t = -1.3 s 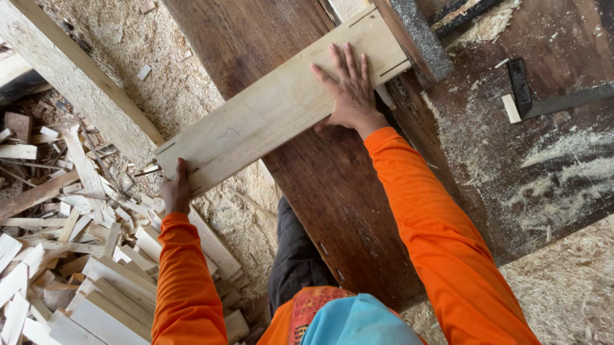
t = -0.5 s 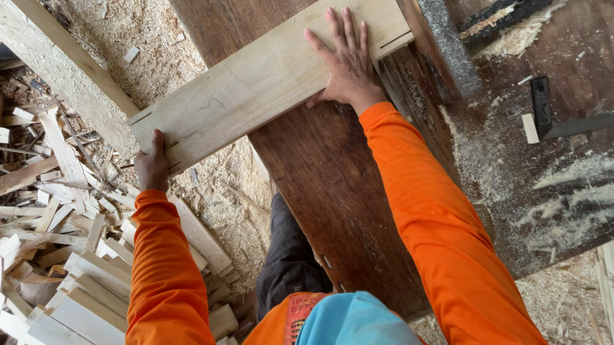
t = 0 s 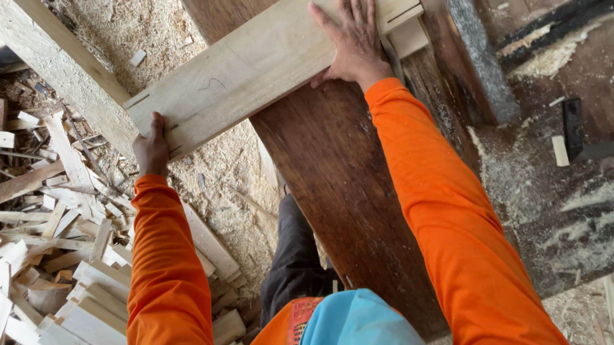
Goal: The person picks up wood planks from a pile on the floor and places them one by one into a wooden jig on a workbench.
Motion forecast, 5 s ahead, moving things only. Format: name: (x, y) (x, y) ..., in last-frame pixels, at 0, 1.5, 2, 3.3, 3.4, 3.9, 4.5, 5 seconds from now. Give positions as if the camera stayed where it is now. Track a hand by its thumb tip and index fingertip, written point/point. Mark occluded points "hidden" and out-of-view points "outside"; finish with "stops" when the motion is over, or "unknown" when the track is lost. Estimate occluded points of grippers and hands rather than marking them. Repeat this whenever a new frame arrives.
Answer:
pale wood plank with notched ends: (273, 58) (368, 280) (384, 281) (387, 304) (385, 308) (381, 285) (357, 290) (341, 266)
left hand: (157, 114)/(165, 126) (283, 262)/(282, 254) (277, 280)/(271, 268) outside outside (275, 280)/(263, 258) (262, 269)/(254, 263) (269, 273)/(260, 263)
right hand: (316, 86)/(314, 4) (399, 327)/(424, 304) (405, 325)/(452, 309) (397, 326)/(443, 306) (400, 325)/(444, 307) (402, 327)/(453, 307) (428, 326)/(434, 315) (382, 303)/(406, 260)

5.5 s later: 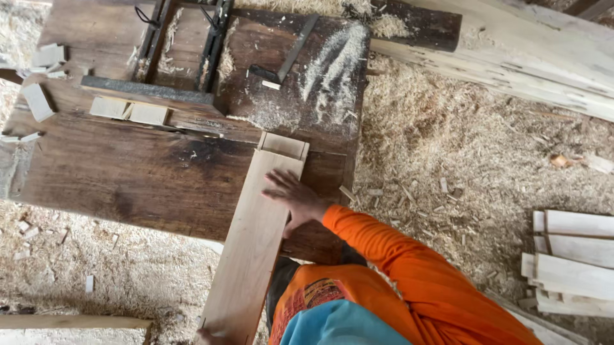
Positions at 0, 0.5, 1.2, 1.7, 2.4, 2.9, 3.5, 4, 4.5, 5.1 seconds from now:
pale wood plank with notched ends: (253, 247) (257, 245) (253, 240) (260, 231) (251, 240) (253, 242) (253, 242) (255, 236) (255, 242) (248, 226)
left hand: (219, 300)/(218, 303) (232, 307)/(225, 308) (225, 299)/(228, 304) (232, 313)/(226, 319) (290, 198)/(284, 183) (210, 322)/(203, 334) (208, 316)/(206, 320) (243, 269)/(206, 255) (214, 308)/(198, 319) (220, 318)/(223, 316)
right hand: (282, 232)/(261, 187) (288, 232)/(263, 192) (274, 227)/(263, 186) (278, 241)/(246, 201) (284, 223)/(262, 187) (289, 227)/(261, 190) (290, 227)/(261, 188) (290, 226)/(263, 187) (292, 226)/(264, 187) (277, 217)/(247, 188)

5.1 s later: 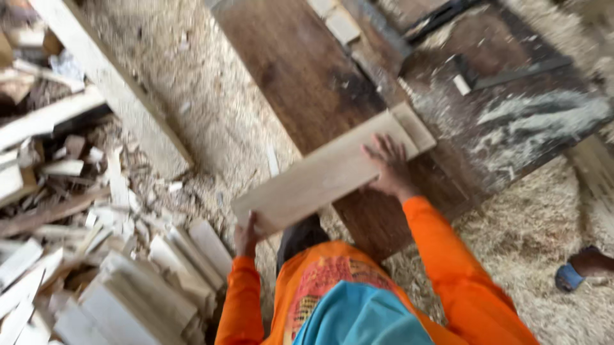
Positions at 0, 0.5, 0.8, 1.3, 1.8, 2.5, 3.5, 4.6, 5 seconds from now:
pale wood plank with notched ends: (333, 172) (321, 128) (318, 122) (320, 122) (321, 123) (322, 119) (316, 110) stops
left hand: (252, 209)/(252, 210) (244, 174)/(243, 176) (240, 163)/(239, 165) (240, 161)/(236, 165) (243, 160)/(241, 166) (244, 158)/(245, 161) (238, 151)/(237, 154) stops
right hand: (361, 188)/(364, 146) (347, 145)/(348, 102) (343, 135)/(346, 92) (347, 135)/(347, 89) (348, 135)/(348, 90) (349, 133)/(352, 86) (342, 124)/(344, 79) stops

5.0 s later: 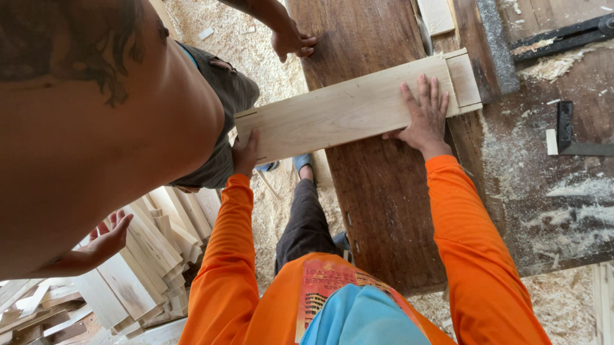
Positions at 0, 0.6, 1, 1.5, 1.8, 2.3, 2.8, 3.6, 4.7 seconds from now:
left hand: (255, 131)/(253, 131) (254, 131)/(253, 130) (255, 130)/(253, 129) (255, 128)/(252, 127) (272, 129)/(249, 122) (405, 141)/(405, 106) (273, 133)/(241, 124) (252, 132)/(252, 132) (255, 131)/(251, 129)
right hand: (382, 138)/(403, 83) (381, 138)/(403, 83) (382, 138)/(403, 83) (383, 134)/(404, 79) (385, 137)/(408, 82) (400, 126)/(408, 76) (388, 137)/(410, 82) (383, 137)/(403, 84) (383, 138)/(403, 83)

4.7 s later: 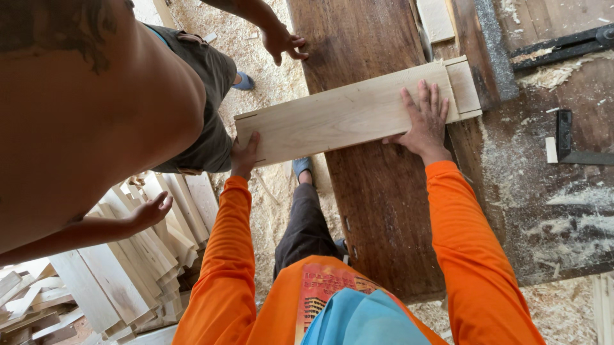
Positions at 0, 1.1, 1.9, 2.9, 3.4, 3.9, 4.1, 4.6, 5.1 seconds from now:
pale wood plank with notched ends: (357, 113) (353, 97) (346, 74) (339, 36) outside (286, 62) (320, 119) (362, 101) (357, 70)
left hand: (256, 133)/(252, 131) (251, 119)/(245, 116) (244, 97)/(242, 99) (235, 57)/(232, 64) (227, 10)/(225, 16) (187, 80)/(187, 98) (225, 147)/(210, 125) (279, 135)/(249, 122) (277, 105)/(247, 92)
right hand: (383, 142)/(404, 89) (379, 129)/(401, 72) (376, 106)/(394, 48) (366, 64)/(385, 2) (355, 11)/outside (322, 48)/(319, 37) (341, 122)/(350, 102) (390, 99)/(391, 77) (382, 73)/(387, 43)

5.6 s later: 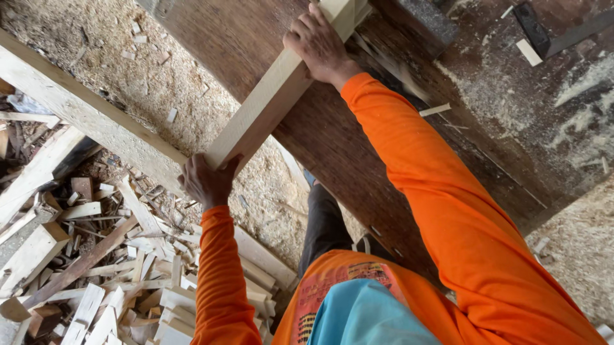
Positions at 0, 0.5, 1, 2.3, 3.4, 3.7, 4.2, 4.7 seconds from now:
pale wood plank with notched ends: (286, 81) (350, 156) (374, 174) (300, 93) (419, 198) (416, 195) (346, 227) (342, 216)
left hand: (239, 154)/(209, 161) (285, 216)/(258, 213) (317, 235)/(291, 204) (252, 165)/(223, 163) (338, 197)/(327, 170) (391, 249)/(352, 220) (315, 322)/(314, 310) (278, 289)/(281, 283)
right hand: (307, 67)/(289, 38) (369, 130)/(355, 111) (388, 170)/(397, 131) (322, 83)/(305, 54) (446, 212)/(469, 190) (437, 228)/(469, 204) (360, 263)/(358, 255) (431, 182)/(431, 182)

